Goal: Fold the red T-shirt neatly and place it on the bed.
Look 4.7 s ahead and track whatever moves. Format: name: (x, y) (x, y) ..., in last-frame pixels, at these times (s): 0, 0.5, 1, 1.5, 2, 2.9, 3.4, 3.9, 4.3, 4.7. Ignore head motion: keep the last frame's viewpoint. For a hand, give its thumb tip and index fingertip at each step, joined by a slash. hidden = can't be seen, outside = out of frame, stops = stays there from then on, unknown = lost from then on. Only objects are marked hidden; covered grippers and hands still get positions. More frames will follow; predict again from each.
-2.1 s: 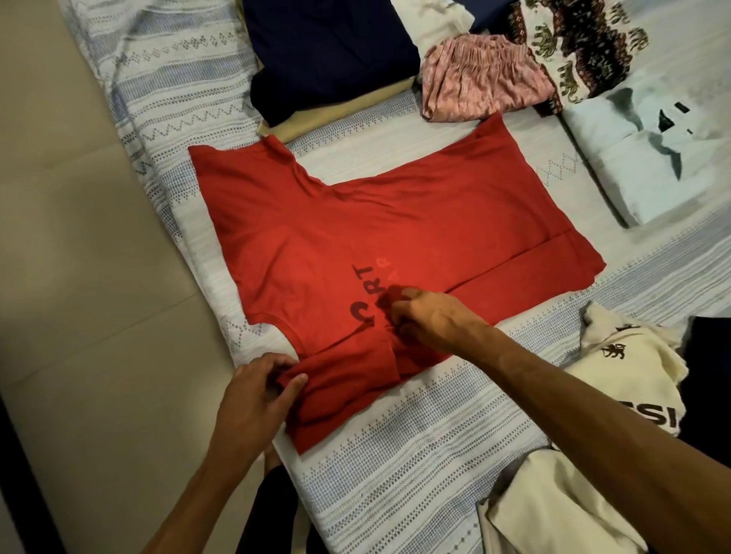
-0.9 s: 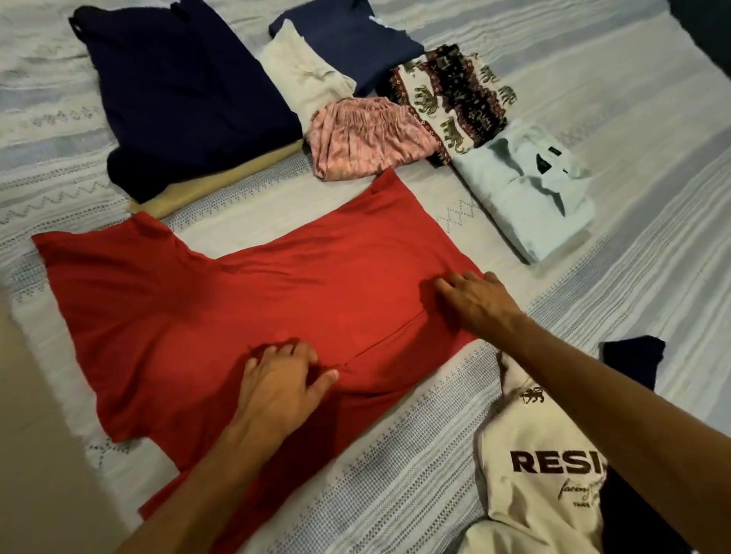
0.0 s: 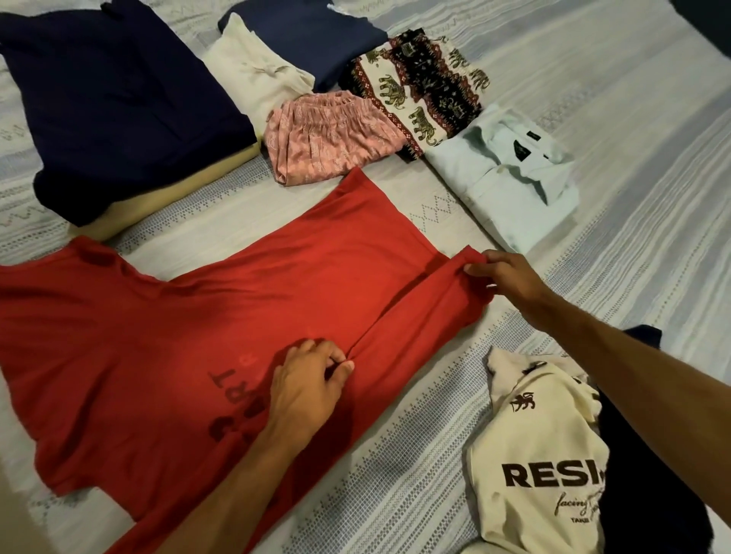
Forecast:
red T-shirt: (246, 343) (240, 346) (268, 353) (259, 337) (293, 367) (296, 371) (293, 364) (282, 375) (273, 383) (247, 398)
left hand: (352, 360)/(342, 363) (333, 348)/(318, 350) (233, 321)/(221, 302) (211, 289)/(189, 276) (239, 391)/(268, 371) (248, 424)/(265, 396) (131, 466)/(88, 401) (87, 463)/(82, 422) (92, 452)/(66, 417) (63, 456)/(63, 440)
right hand: (468, 271)/(469, 275) (474, 265)/(480, 280) (409, 262)/(408, 241) (352, 203)/(331, 180) (428, 231)/(422, 224) (406, 229)/(420, 220) (141, 365)/(158, 348) outside (138, 365)/(169, 374) (78, 510)/(78, 497)

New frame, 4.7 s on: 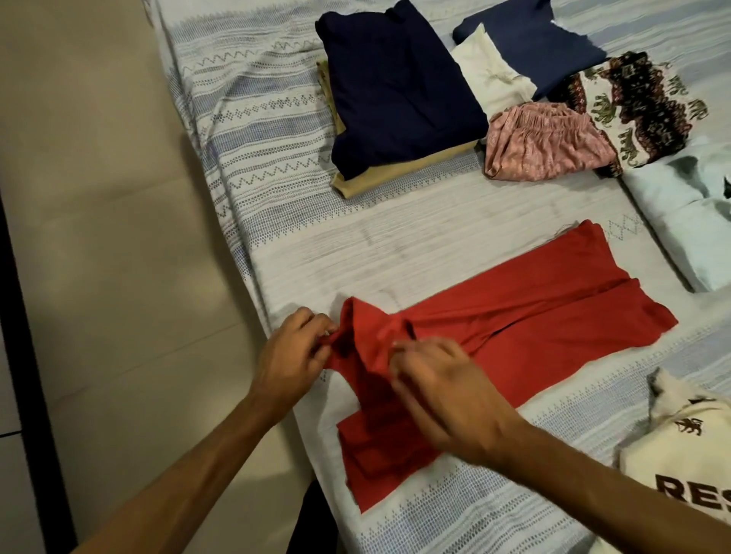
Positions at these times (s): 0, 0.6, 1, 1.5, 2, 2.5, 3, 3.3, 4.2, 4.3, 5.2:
red T-shirt: (485, 339) (488, 349) (477, 352) (481, 351) (472, 355) (472, 355) (474, 346) (478, 339) (497, 332) (498, 329) (526, 311)
left hand: (329, 343)/(333, 332) (315, 360)/(332, 351) (317, 353)/(328, 347) (339, 376)/(347, 371) (332, 370)/(336, 360) (314, 370)/(330, 351) (329, 362)/(320, 361) (357, 326)/(367, 318) (493, 266)/(490, 277) (491, 264)/(487, 276) (592, 239)/(593, 233)
right hand: (398, 375)/(395, 366) (456, 512)/(449, 510) (424, 512)/(416, 511) (458, 366)/(465, 368) (458, 371)/(469, 395) (474, 356)/(482, 357) (519, 314)/(534, 311) (516, 308)/(518, 293) (537, 312)/(528, 320) (546, 312)/(536, 327) (556, 295)/(560, 293)

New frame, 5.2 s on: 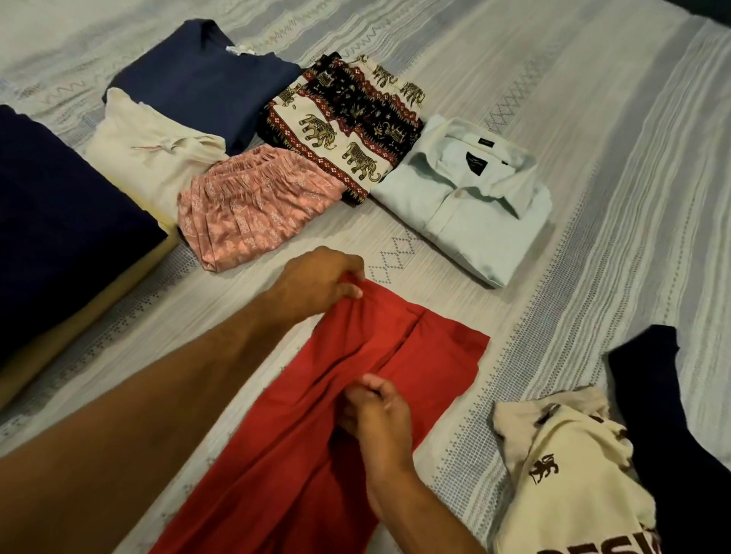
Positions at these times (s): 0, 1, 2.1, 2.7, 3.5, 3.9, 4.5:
red T-shirt: (320, 428) (311, 452) (275, 517) (263, 547) outside outside (266, 548)
left hand: (363, 291)/(362, 281) (342, 301)/(338, 287) outside outside outside outside outside
right hand: (344, 390)/(352, 379) (408, 328)/(417, 320) outside outside outside outside (387, 427)/(397, 414)

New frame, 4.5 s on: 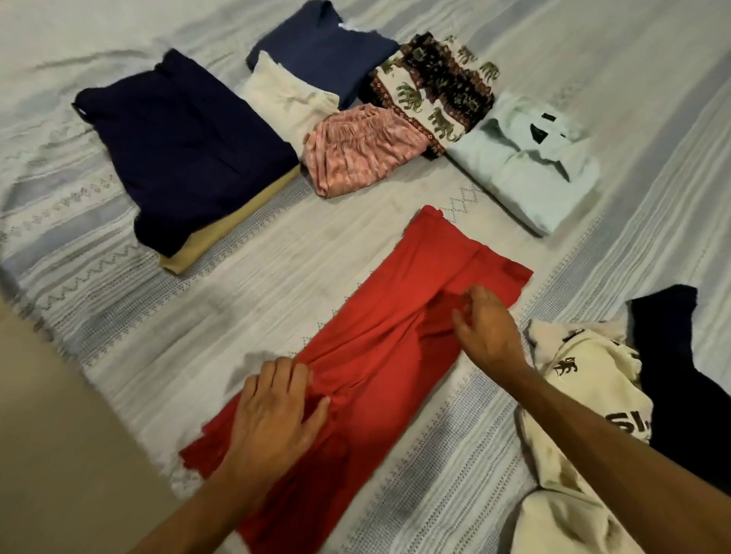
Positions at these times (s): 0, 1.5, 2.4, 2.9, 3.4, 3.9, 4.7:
red T-shirt: (365, 371) (366, 361) (334, 417) (327, 417) (331, 414) stops
left hand: (324, 404)/(303, 384) (386, 357)/(378, 318) (356, 412)/(367, 392) unknown
right hand: (453, 312)/(460, 306) (430, 260)/(476, 239) (374, 396)/(379, 367) (388, 336)/(410, 329) (402, 349)/(418, 342) (355, 447)/(358, 428) (389, 475)/(398, 486)

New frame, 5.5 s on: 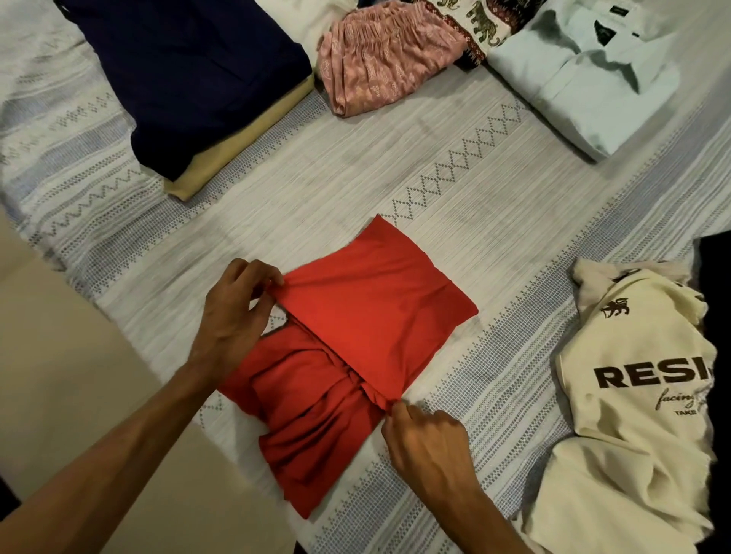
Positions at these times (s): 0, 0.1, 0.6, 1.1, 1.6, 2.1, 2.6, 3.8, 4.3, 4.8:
red T-shirt: (348, 348) (349, 349) (349, 350) (339, 347) (329, 336) (233, 456) (225, 462) (335, 289) (378, 291) (399, 271)
left hand: (273, 294)/(282, 283) (271, 296)/(281, 287) (299, 290)/(297, 283) (339, 324)/(323, 271) (383, 373)/(344, 324) (251, 486)/(259, 453) (230, 466)/(208, 440) (269, 370)/(267, 359) (357, 314)/(311, 282) (341, 265)/(317, 250)
right hand: (396, 423)/(404, 431) (385, 420)/(398, 430) (382, 392)/(393, 407) (413, 278)/(450, 268) (383, 283)/(404, 274) (239, 444)/(270, 394) (284, 400)/(312, 377) (365, 353)/(366, 312) (388, 341)/(416, 326) unknown

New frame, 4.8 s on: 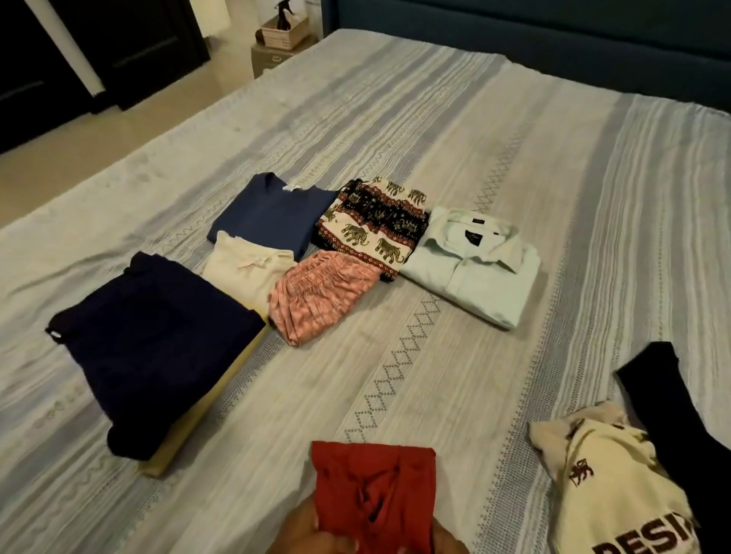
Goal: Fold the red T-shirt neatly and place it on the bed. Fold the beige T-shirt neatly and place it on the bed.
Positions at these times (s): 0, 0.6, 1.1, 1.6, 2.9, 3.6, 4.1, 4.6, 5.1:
red T-shirt: (375, 503) (398, 310) (394, 305) (391, 302) (402, 331) (402, 331) hidden hidden hidden
beige sleeveless T-shirt with RESILIENT print: (623, 503) (623, 503) (623, 503) (623, 503) (579, 536) (702, 524) hidden hidden hidden
left hand: (320, 494)/(295, 478) (378, 327)/(358, 297) (362, 334)/(341, 302) (367, 327)/(337, 299) outside unknown

